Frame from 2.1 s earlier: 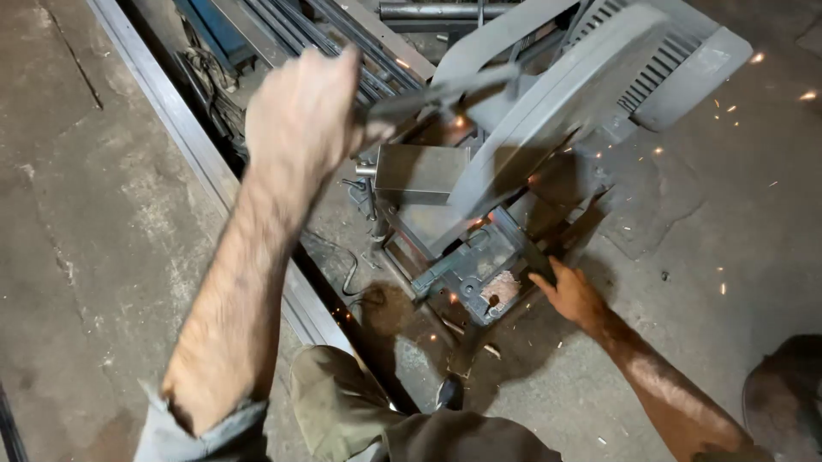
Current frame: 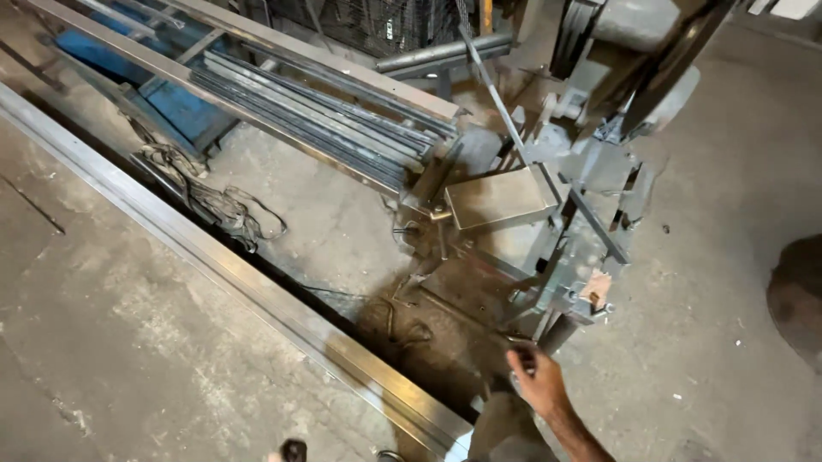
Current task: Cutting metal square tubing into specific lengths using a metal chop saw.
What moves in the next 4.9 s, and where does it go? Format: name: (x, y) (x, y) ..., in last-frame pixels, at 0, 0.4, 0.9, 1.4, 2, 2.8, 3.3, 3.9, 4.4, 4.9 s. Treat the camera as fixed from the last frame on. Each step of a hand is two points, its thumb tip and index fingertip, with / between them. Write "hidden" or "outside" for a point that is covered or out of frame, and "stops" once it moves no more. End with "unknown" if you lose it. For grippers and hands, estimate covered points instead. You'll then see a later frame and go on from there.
metal vise T-handle: (441, 218) (441, 218) (428, 250) (429, 260) (435, 247) (439, 243) (434, 241) (430, 225) stops
right hand: (510, 354)/(513, 348) (442, 304)/(440, 308) (420, 281)/(436, 279) (417, 280)/(421, 276) (425, 264)/(443, 253) (423, 263)/(434, 261) (424, 251)/(433, 258) (416, 213)/(423, 221) (416, 199)/(429, 203) (413, 203)/(428, 211)

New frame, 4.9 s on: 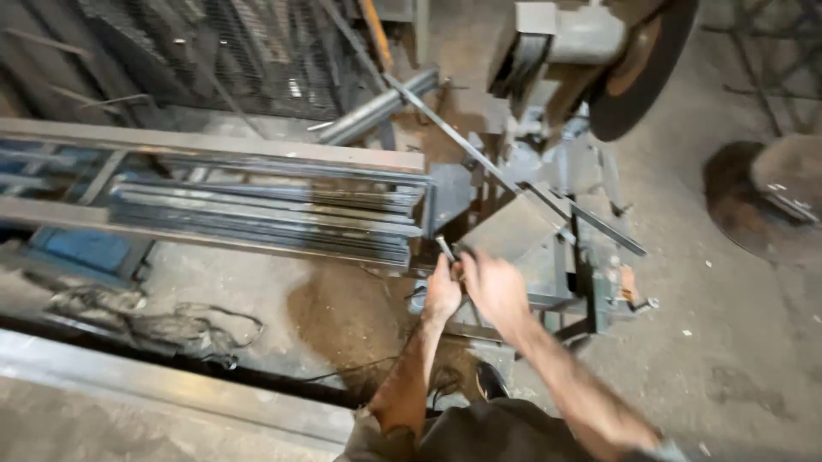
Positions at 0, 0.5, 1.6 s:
left hand: (460, 265)/(456, 255) (461, 260)/(438, 242) (451, 261)/(449, 267)
right hand: (459, 260)/(472, 261) (481, 285)/(483, 309) (485, 317)/(493, 318)

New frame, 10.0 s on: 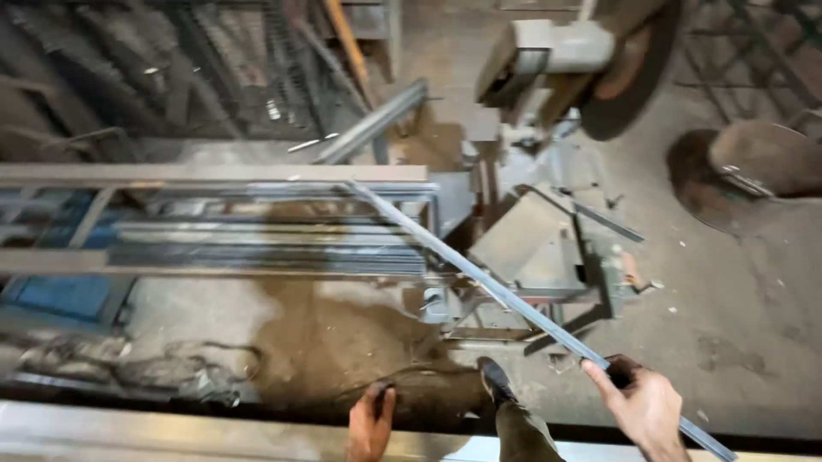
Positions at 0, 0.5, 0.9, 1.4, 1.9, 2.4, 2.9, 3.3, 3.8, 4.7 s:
long thin metal square tube: (520, 305) (519, 230) (515, 228) (516, 208) (507, 195) (552, 204) (607, 195) (580, 186) (520, 154) (519, 130)
left hand: (395, 393)/(390, 385) (557, 291)/(558, 283) (528, 220)/(531, 220) (440, 147)/(462, 154) (443, 166)/(462, 155) (505, 161)/(508, 172) (585, 181)/(582, 190) (556, 178)/(533, 184) (512, 158)/(495, 162) (556, 167)/(551, 158)
right hand: (590, 366)/(608, 371) (633, 331)/(640, 360) (619, 356)/(615, 331) (613, 291)/(632, 259) (593, 263)/(607, 234) (663, 289)/(668, 273) (714, 280)/(716, 270) (691, 252)/(691, 245) (624, 222)/(631, 214) (618, 217)/(620, 210)

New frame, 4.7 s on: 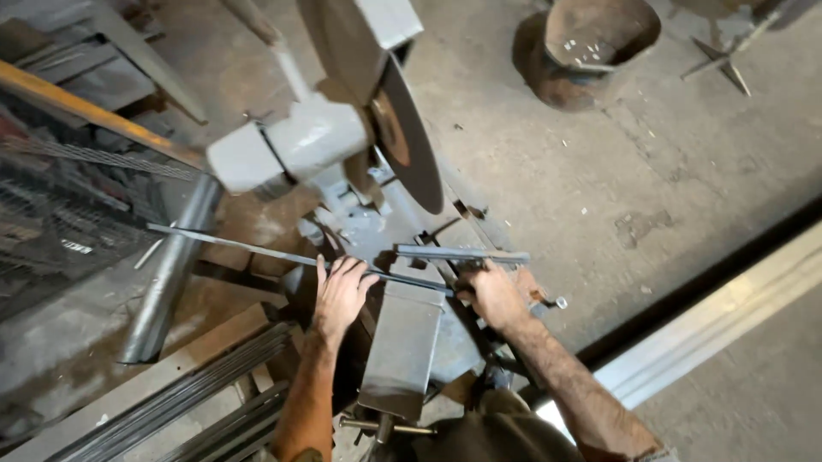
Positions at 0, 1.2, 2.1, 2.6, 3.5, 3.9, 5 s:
long thin metal square tube: (306, 261) (316, 259) (316, 261) (320, 261) (316, 264) (317, 264) (324, 264)
metal vise T-handle: (385, 427) (376, 425) (368, 421) (353, 430) (362, 432) (369, 436) (363, 429)
left hand: (373, 275)/(363, 265) (375, 277)/(382, 268) stops
right hand: (464, 297)/(463, 285) (409, 443)/(431, 415) (376, 440)/(386, 424) (382, 429)/(374, 426) (359, 456)/(398, 427) (367, 431)/(378, 429) (381, 402)/(368, 429)

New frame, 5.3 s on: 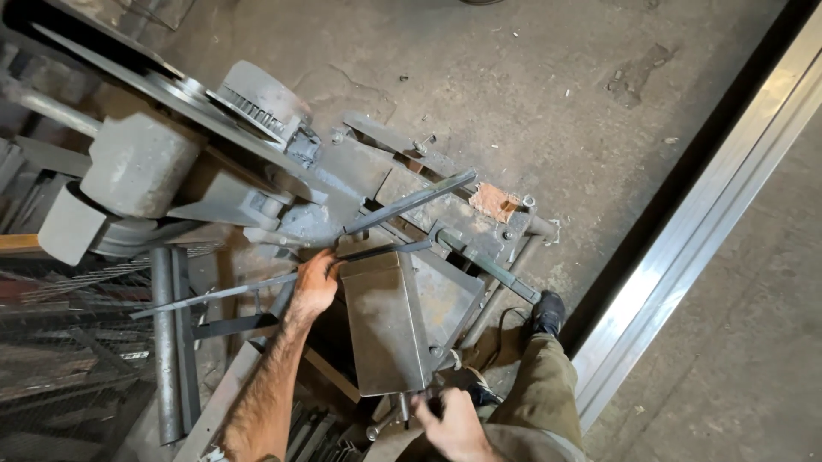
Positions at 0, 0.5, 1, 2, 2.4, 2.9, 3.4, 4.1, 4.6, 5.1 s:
long thin metal square tube: (288, 278) (288, 278) (292, 283) (280, 294) stops
metal vise T-handle: (401, 411) (400, 407) (413, 408) (397, 422) (394, 423) (400, 412) (399, 418) (390, 429) (394, 434) (388, 441)
left hand: (338, 264)/(338, 256) (342, 261)/(343, 254) (339, 268)/(338, 260) (334, 380)/(321, 381) (375, 416)/(374, 407) (401, 405)/(370, 396) (406, 408)/(377, 408) (378, 430)/(365, 426) (327, 451)/(345, 440) (307, 446)/(336, 455)
right hand: (417, 399)/(420, 403) (389, 416)/(415, 410) (405, 405)/(403, 403) (399, 427)/(389, 412) (402, 420)/(398, 413) (492, 411)/(481, 402) (522, 327)/(507, 316) (439, 423)/(466, 404) (435, 426)/(459, 407) (435, 434)/(453, 414)

